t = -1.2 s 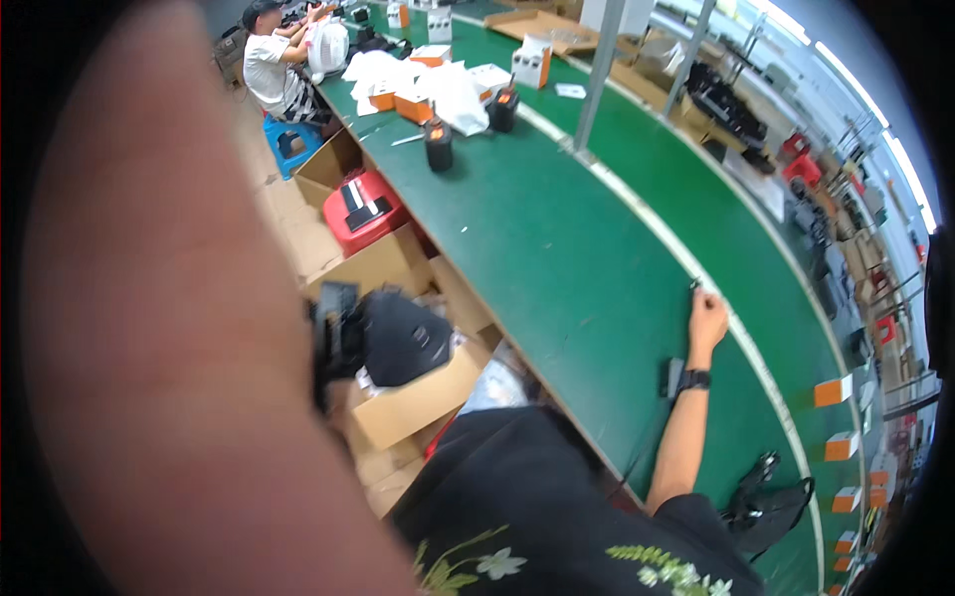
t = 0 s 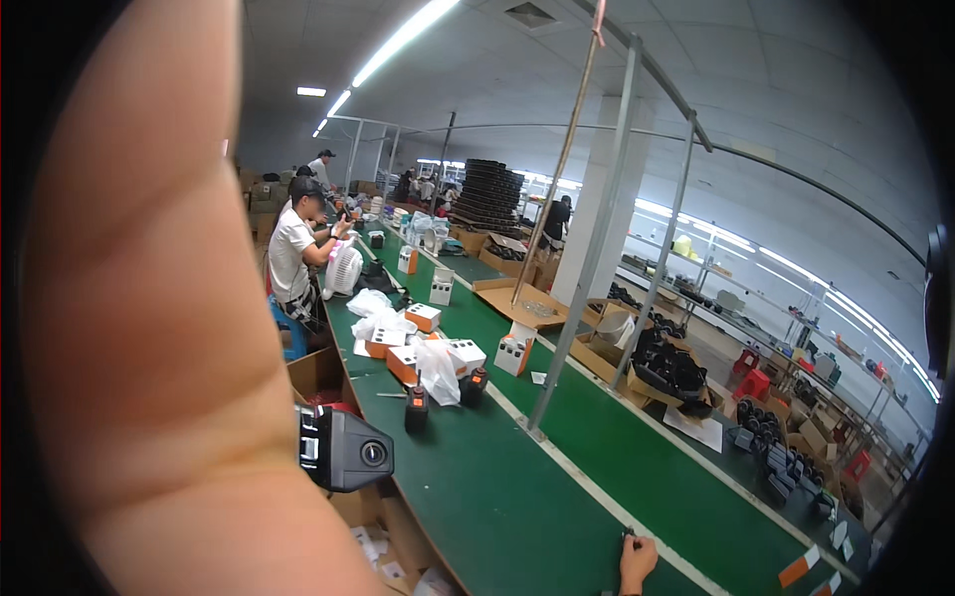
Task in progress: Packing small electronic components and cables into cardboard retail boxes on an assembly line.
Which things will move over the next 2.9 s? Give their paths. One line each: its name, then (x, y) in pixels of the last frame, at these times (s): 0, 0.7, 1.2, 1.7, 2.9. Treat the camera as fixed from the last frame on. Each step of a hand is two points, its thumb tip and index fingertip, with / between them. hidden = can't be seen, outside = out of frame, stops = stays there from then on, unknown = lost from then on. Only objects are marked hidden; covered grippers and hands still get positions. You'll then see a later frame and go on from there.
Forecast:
right hand: (631, 537)/(638, 544) (644, 542)/(646, 546) (646, 552)/(646, 554) (646, 549)/(645, 553) (627, 550)/(642, 542)

